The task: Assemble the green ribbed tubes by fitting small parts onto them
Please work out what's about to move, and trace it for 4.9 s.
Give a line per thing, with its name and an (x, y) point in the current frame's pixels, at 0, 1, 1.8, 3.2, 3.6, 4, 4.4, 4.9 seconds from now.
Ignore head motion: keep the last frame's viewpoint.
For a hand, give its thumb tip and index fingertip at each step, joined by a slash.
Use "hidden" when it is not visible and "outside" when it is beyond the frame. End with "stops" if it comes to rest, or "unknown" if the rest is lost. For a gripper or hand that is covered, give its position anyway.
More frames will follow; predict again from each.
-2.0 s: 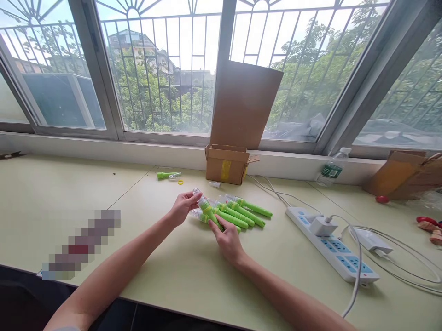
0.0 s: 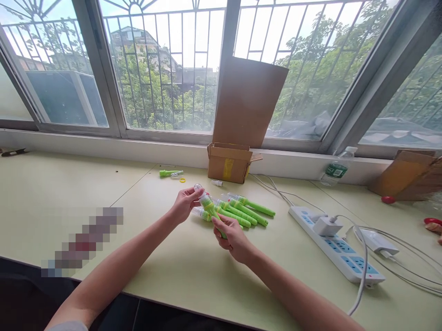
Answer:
green ribbed tube with clear cap: (211, 211) (212, 211) (218, 208) (213, 211) (206, 220) (208, 227) (212, 233) (212, 233)
left hand: (204, 190)/(206, 193) (203, 190)/(207, 193) (206, 191)/(209, 192) (204, 192)/(206, 193) (189, 182)/(196, 188) (206, 202)/(205, 201) (207, 206)/(209, 205) (206, 206)/(206, 204)
right hand: (213, 219)/(211, 222) (214, 217)/(211, 220) (220, 216)/(221, 205) (213, 219)/(209, 218) (210, 229)/(207, 220) (212, 232)/(212, 231) (211, 224)/(214, 223) (212, 228)/(213, 225)

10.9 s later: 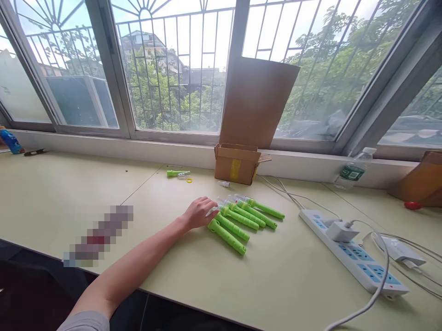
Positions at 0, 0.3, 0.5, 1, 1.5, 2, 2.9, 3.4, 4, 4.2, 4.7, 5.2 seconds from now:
left hand: (218, 212)/(217, 210) (218, 212)/(218, 210) (218, 212)/(218, 210) (218, 212)/(218, 210) (217, 212)/(217, 210) (218, 212)/(218, 210) (216, 210)/(216, 209) (214, 207)/(213, 206) (209, 201)/(208, 201) (205, 198)/(204, 198) (203, 196)/(202, 197) (198, 193)/(197, 195)

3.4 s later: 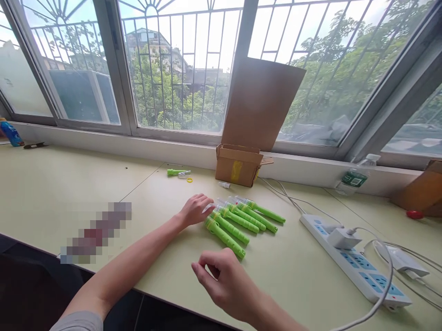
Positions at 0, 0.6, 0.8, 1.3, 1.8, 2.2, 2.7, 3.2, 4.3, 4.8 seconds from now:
left hand: (214, 208)/(213, 207) (208, 201)/(208, 202) (205, 198)/(204, 198) (202, 197)/(201, 197) (198, 193)/(196, 195) (193, 188)/(191, 188) (187, 183)/(184, 182) (186, 183)/(183, 180) (188, 180)/(181, 172) (185, 172)/(182, 169)
right hand: (196, 266)/(211, 282) (201, 258)/(209, 272) (202, 253)/(213, 269) (200, 258)/(210, 271) (200, 257)/(209, 269) (201, 259)/(209, 269) (200, 261)/(209, 268) (199, 262)/(209, 269) (199, 267)/(206, 270) unknown

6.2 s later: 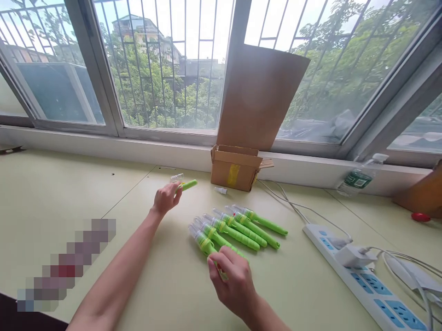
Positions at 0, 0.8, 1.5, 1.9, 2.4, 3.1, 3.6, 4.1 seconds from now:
green ribbed tube: (179, 188) (220, 238) (225, 232) (220, 233) (222, 231) (224, 231) stops
small yellow ring: (184, 186) (184, 186) (187, 185) (189, 193) (194, 209) (203, 208) stops
left hand: (180, 190)/(181, 186) (210, 211)/(212, 202) (185, 193)/(190, 190) (174, 199)/(171, 189) (194, 204)/(191, 196) (204, 210)/(205, 208) (208, 217)/(205, 210) (206, 218)/(206, 208)
right hand: (214, 266)/(212, 268) (222, 250)/(220, 248) (232, 240)/(226, 252) (225, 244)/(221, 236) (228, 242)/(224, 229) (231, 245)/(227, 230) (234, 245)/(230, 229) (236, 244)/(233, 229)

